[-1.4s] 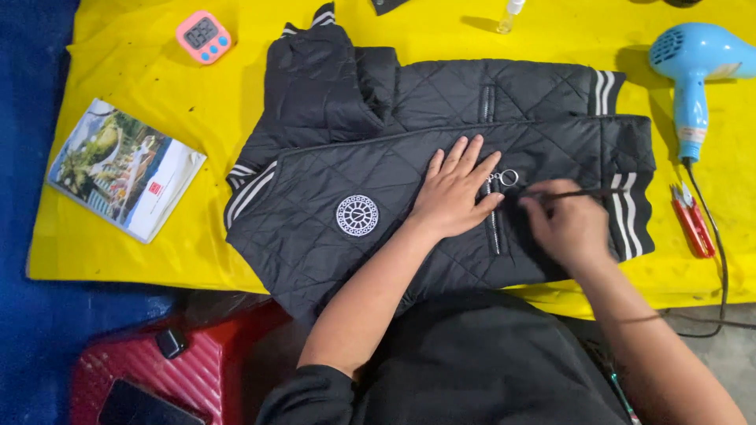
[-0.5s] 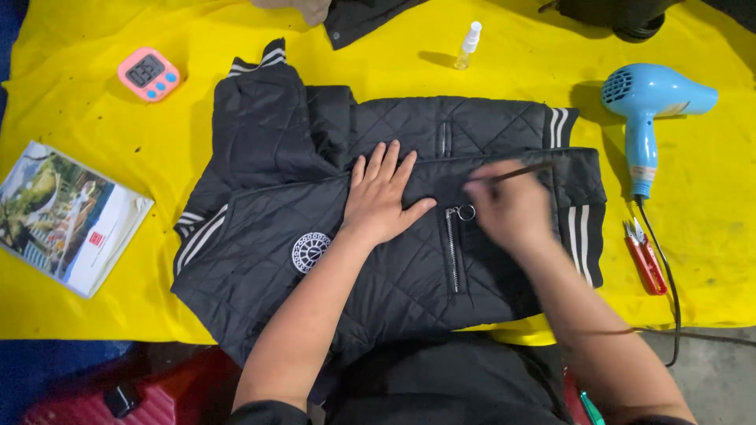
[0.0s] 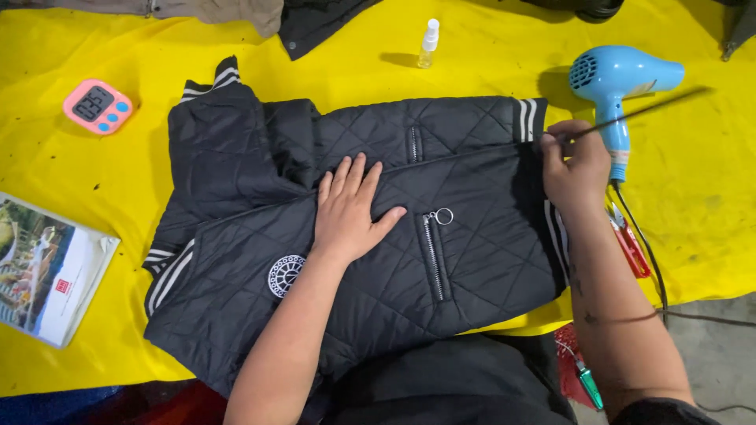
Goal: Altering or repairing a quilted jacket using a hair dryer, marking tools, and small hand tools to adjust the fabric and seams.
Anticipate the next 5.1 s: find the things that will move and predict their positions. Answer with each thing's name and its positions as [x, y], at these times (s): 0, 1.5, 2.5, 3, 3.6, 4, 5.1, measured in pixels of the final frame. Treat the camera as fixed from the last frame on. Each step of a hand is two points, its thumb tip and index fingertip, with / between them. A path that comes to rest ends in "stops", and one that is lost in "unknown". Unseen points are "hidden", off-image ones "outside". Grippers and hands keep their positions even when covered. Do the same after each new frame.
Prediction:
long dark stick with cloth-wrapped tip: [620, 118] [561, 144] stops
small clear spray bottle with white top: [429, 44] [450, 60] [577, 178] [591, 176] [575, 216] [471, 203] [474, 209]
left hand: [401, 210]/[378, 166] [358, 186]/[343, 179] [358, 187]/[343, 179] [359, 187]/[344, 180] [359, 187]/[343, 181] [357, 185]/[345, 180] [349, 182]/[344, 183]
right hand: [551, 136]/[553, 129] [445, 51]/[441, 43] [559, 178]/[562, 157] [573, 177]/[582, 155] [555, 215]/[566, 192] [458, 200]/[453, 180] [462, 206]/[455, 189]

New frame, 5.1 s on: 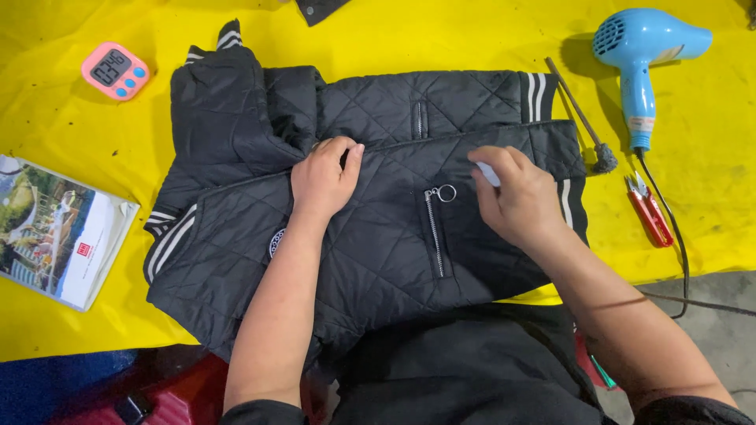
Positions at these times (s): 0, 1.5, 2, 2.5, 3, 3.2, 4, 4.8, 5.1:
long dark stick with cloth-wrapped tip: [581, 116] [581, 116] [581, 116] [581, 116] [581, 116] [586, 123] hidden [534, 86] [476, 127]
small clear spray bottle with white top: [488, 175] [654, 219] [669, 102] [521, 23] stops
left hand: [361, 148]/[356, 151] [361, 145]/[356, 153] [359, 149]/[355, 155] [360, 149]/[357, 153] [361, 149]/[357, 152] [361, 150]/[357, 151] [393, 161]/[386, 145] stops
right hand: [476, 171]/[470, 152] [633, 220]/[655, 214] [651, 101]/[673, 85] [506, 28]/[523, 9] [570, 82]/[594, 74] [587, 138]/[596, 139] [446, 158]/[449, 152] [492, 120]/[499, 112] [457, 143]/[465, 139]

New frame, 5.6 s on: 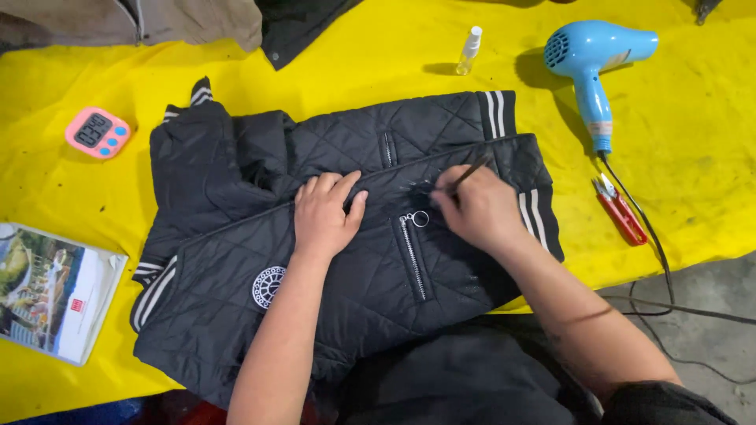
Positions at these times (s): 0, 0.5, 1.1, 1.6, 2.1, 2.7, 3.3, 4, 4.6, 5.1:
long dark stick with cloth-wrapped tip: [464, 177] [439, 214] hidden hidden [484, 215] [458, 205] [417, 184] [380, 240] [399, 307] [474, 270]
left hand: [364, 194]/[358, 176] [365, 191]/[359, 173] [361, 194]/[353, 174] [364, 193]/[358, 175] [363, 193]/[357, 176] [365, 182]/[358, 168] [361, 186]/[358, 172] [352, 184]/[356, 172] [351, 184]/[352, 174] [358, 187]/[352, 175]
right hand: [438, 197]/[442, 185] [433, 221]/[440, 215] [426, 230]/[433, 223] [397, 248]/[402, 245] [444, 223]/[445, 218] [400, 213]/[395, 203] [370, 213]/[366, 206] [347, 255]/[358, 255] [362, 324]/[373, 319] [420, 281]/[422, 278]

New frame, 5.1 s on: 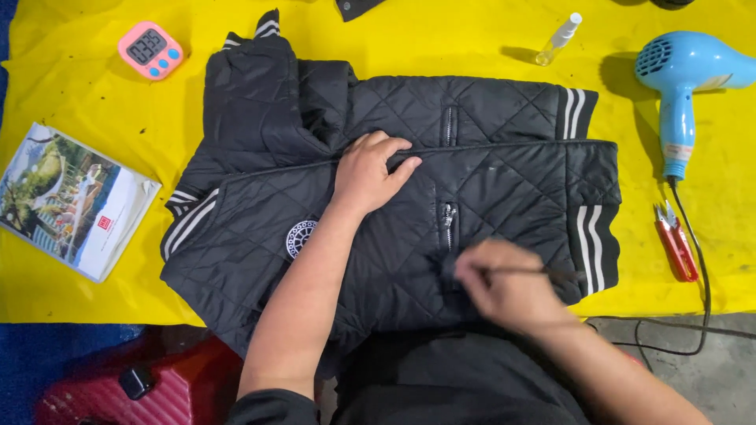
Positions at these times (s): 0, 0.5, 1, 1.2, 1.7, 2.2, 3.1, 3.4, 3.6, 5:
long dark stick with cloth-wrapped tip: [510, 270] [519, 258] [545, 268] [510, 237] [515, 287] [525, 288] [629, 258] [579, 286] [544, 303] [508, 303]
left hand: [413, 159]/[408, 146] [421, 158]/[409, 149] [426, 144]/[411, 138] [442, 173]/[440, 142] [457, 231]/[463, 191] [459, 230]/[465, 191] [459, 228]/[462, 190] [459, 226]/[461, 188] [460, 229]/[461, 190] [458, 306]/[456, 256]
right hand: [458, 270]/[460, 267] [483, 252]/[485, 243] [471, 245]/[476, 237] [481, 242]/[494, 219] [480, 320]/[477, 308] [486, 324]/[485, 314] [563, 254]/[565, 253] [533, 276]/[530, 275] [501, 287]/[502, 284] [468, 290]/[473, 283]

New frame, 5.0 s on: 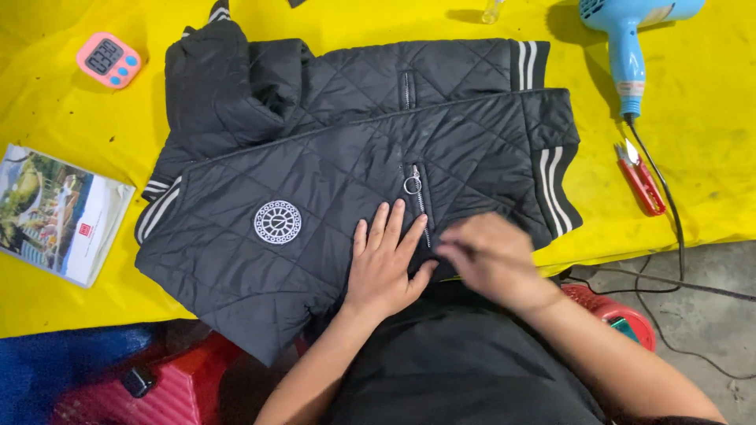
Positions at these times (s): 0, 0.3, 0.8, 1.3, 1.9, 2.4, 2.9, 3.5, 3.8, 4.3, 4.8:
long dark stick with cloth-wrapped tip: [478, 254] [584, 158] [535, 148] [534, 155] [484, 173] [493, 125] [496, 85] [481, 83] [472, 81] [481, 95] [475, 137]
left hand: [433, 264]/[424, 215] [437, 263]/[425, 217] [435, 263]/[425, 217] [434, 263]/[425, 217] [434, 245]/[420, 199] [420, 183]/[406, 139] stops
right hand: [440, 247]/[443, 239] [527, 167]/[533, 161] [502, 157]/[507, 149] [483, 161]/[489, 155] [450, 186]/[451, 177] [445, 146]/[449, 133] [457, 111]/[464, 99] [448, 102]/[454, 96] [455, 101]/[465, 94] [454, 118]/[463, 110] [448, 154]/[450, 146]

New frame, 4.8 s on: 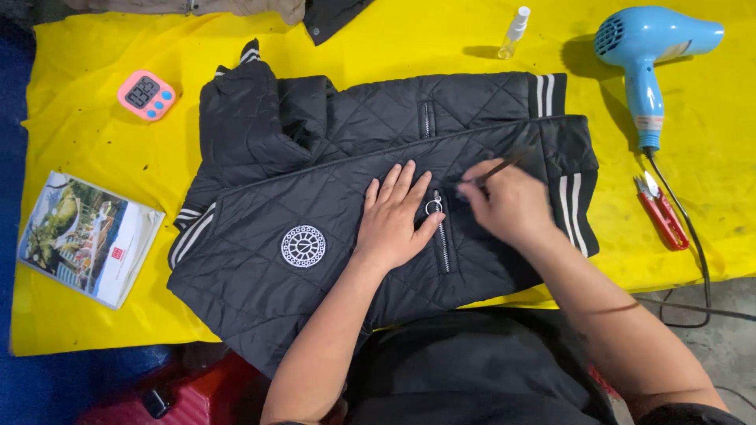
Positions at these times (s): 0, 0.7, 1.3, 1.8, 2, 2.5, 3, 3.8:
long dark stick with cloth-wrapped tip: [494, 171] [553, 136] [582, 140] [630, 171] [589, 203] [523, 236] [501, 237] [447, 176]
left hand: [441, 215]/[427, 174] [440, 216]/[428, 175] [438, 217]/[427, 175] [439, 213]/[429, 173] [440, 217]/[432, 174] [455, 229]/[458, 193] [417, 192]/[423, 169] [396, 173]/[405, 146]
right hand: [467, 187]/[469, 179] [515, 163]/[521, 152] [533, 168]/[543, 158] [576, 185]/[583, 184] [519, 229]/[523, 217] [478, 293]/[478, 276] [475, 285]/[471, 272] [403, 216]/[406, 208]

